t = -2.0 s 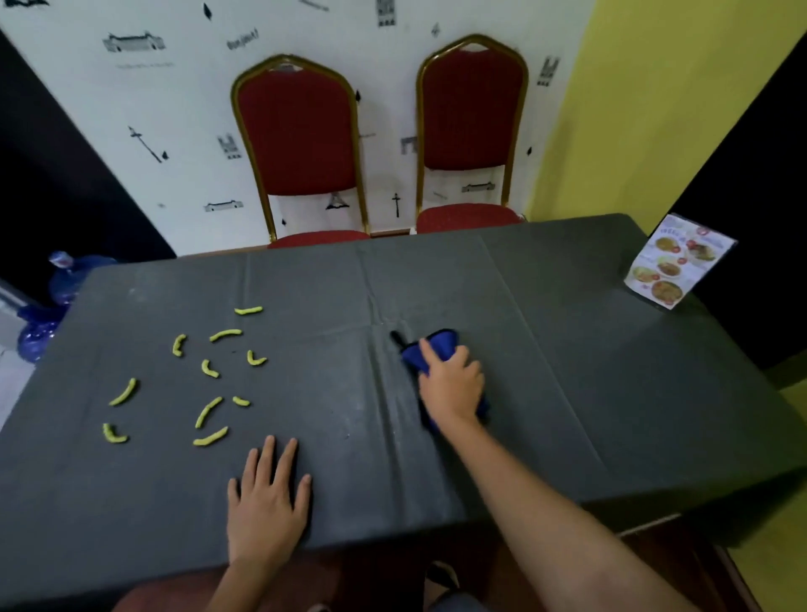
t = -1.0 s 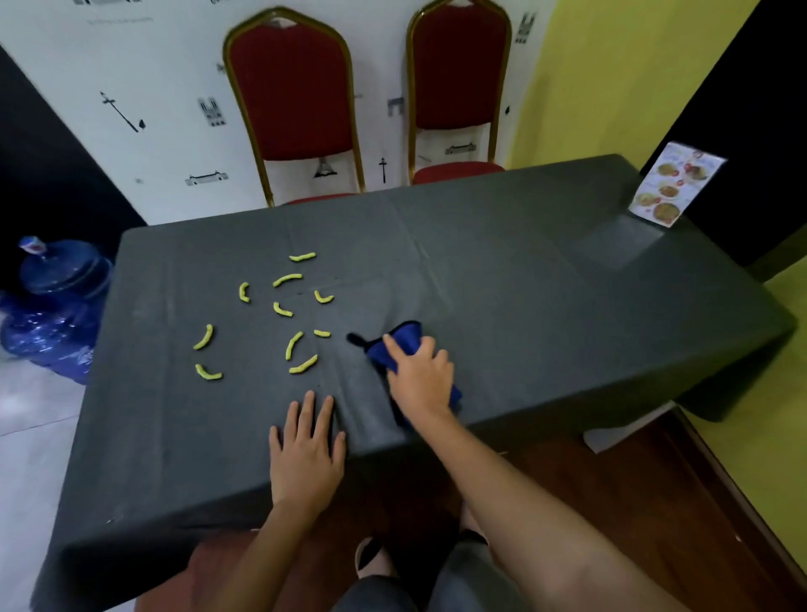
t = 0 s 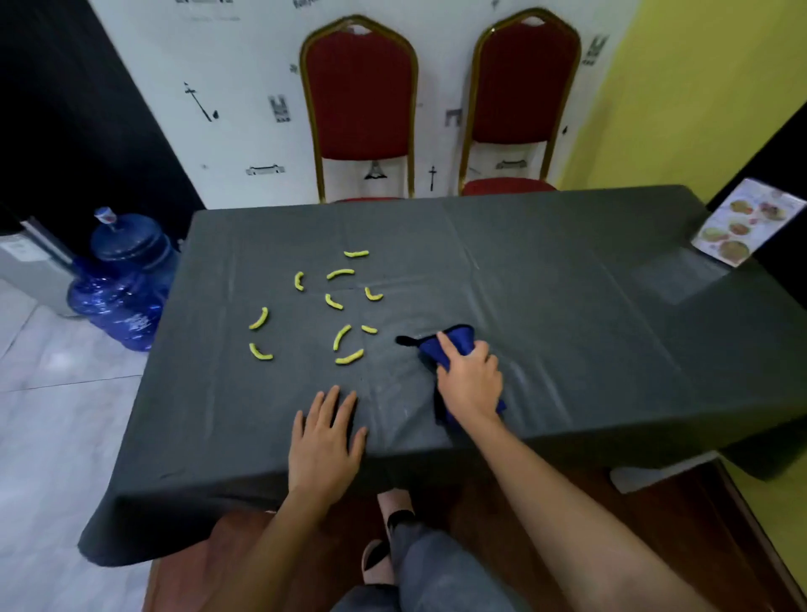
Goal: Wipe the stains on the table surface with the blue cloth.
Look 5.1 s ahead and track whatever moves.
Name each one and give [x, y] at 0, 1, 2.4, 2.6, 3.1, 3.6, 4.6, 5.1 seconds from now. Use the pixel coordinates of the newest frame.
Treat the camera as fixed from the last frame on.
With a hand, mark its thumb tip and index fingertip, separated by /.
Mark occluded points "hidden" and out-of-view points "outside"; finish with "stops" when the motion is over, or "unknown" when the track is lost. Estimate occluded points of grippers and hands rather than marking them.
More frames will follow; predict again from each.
blue cloth: [456, 366] [383, 299] [436, 235] [403, 226] [306, 272] [415, 316] [399, 390] [321, 322]
yellow strip: [357, 254] [357, 254] [357, 254] [357, 254] [268, 282] [280, 278] stops
yellow strip: [340, 273] [339, 271] [274, 319] stops
left hand: [363, 426]/[351, 393] [249, 379]/[221, 361] [234, 376]/[207, 368] [233, 378]/[206, 370] [232, 371]/[208, 367] [220, 381]/[218, 362] [216, 387]/[215, 362] [205, 389]/[205, 363]
right hand: [438, 367]/[446, 335] [372, 289]/[377, 264] [422, 224]/[433, 210] [385, 220]/[395, 200] [292, 269]/[276, 248] [385, 306]/[399, 282] [360, 376]/[388, 350] [288, 314]/[305, 286]

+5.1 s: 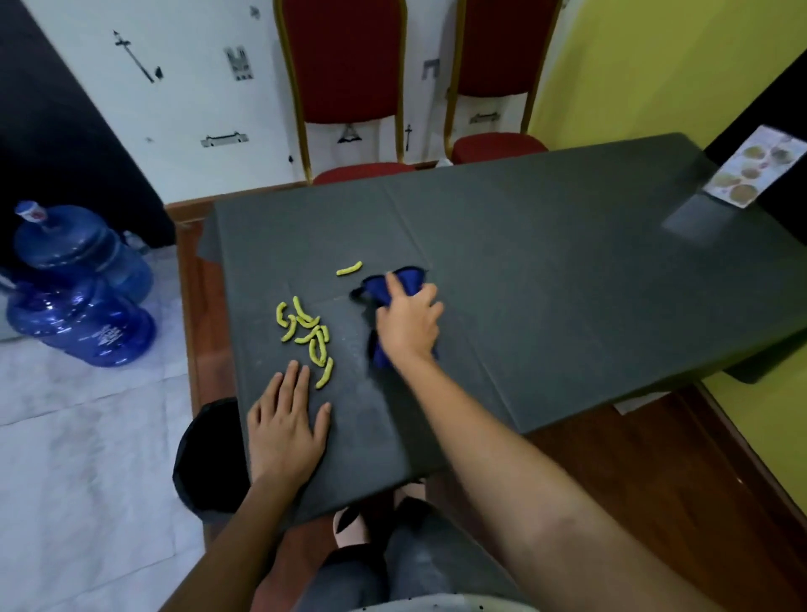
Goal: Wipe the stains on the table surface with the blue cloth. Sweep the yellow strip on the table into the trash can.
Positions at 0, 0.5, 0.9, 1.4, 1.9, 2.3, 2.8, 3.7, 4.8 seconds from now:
blue cloth: [398, 310] [415, 259] [345, 298] [456, 327] stops
black lined trash can: [211, 461] [211, 461] [211, 461] [211, 461] [211, 461] [211, 461] [234, 455] [60, 478] outside
yellow strip: [349, 269] [349, 269] [306, 304] hidden hidden hidden hidden hidden hidden
left hand: [326, 405]/[302, 375] [318, 402]/[279, 382] [318, 407]/[276, 380] [290, 427]/[273, 396] [176, 445]/[158, 413] [107, 491]/[91, 467] [204, 466]/[191, 452] outside outside/[7, 363]
right hand: [385, 309]/[394, 276] [401, 251]/[408, 227] [328, 295]/[313, 269] [412, 333]/[435, 294] [245, 326]/[280, 292] [163, 446]/[187, 409] [245, 438]/[255, 412] [106, 445]/[124, 399] [213, 387]/[226, 353]

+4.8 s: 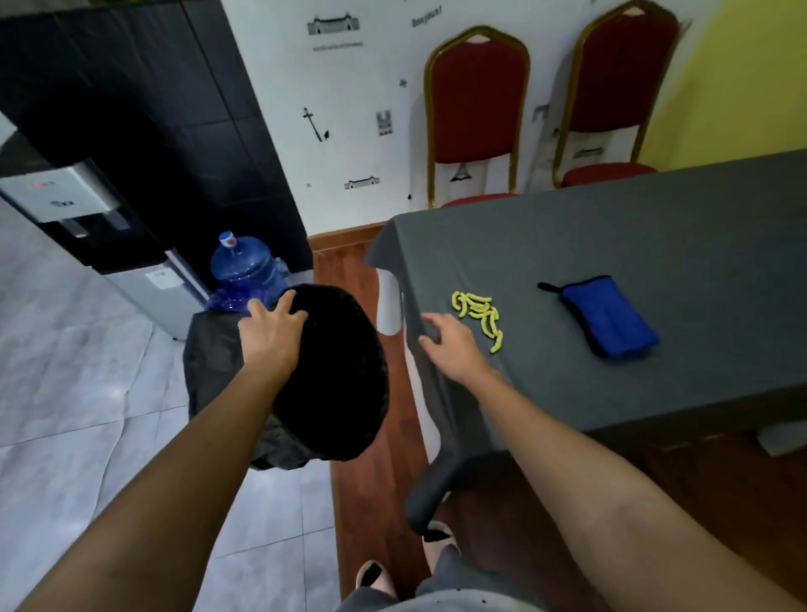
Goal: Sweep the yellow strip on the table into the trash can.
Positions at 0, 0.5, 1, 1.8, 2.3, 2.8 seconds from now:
blue cloth: [607, 315] [606, 313] [557, 307] [506, 294] [526, 304] [526, 304]
black lined trash can: [296, 376] [333, 367] [344, 359] [340, 367] [295, 367] [291, 402]
left hand: [285, 331]/[304, 307] [291, 328]/[316, 310] [306, 327]/[328, 307] [302, 330]/[321, 310] [237, 330]/[267, 304] [229, 401]/[240, 367]
right hand: [423, 339]/[426, 318] [575, 312]/[596, 282] [535, 303]/[555, 278] [488, 298]/[494, 272] [352, 357]/[354, 323] [325, 385]/[336, 347]

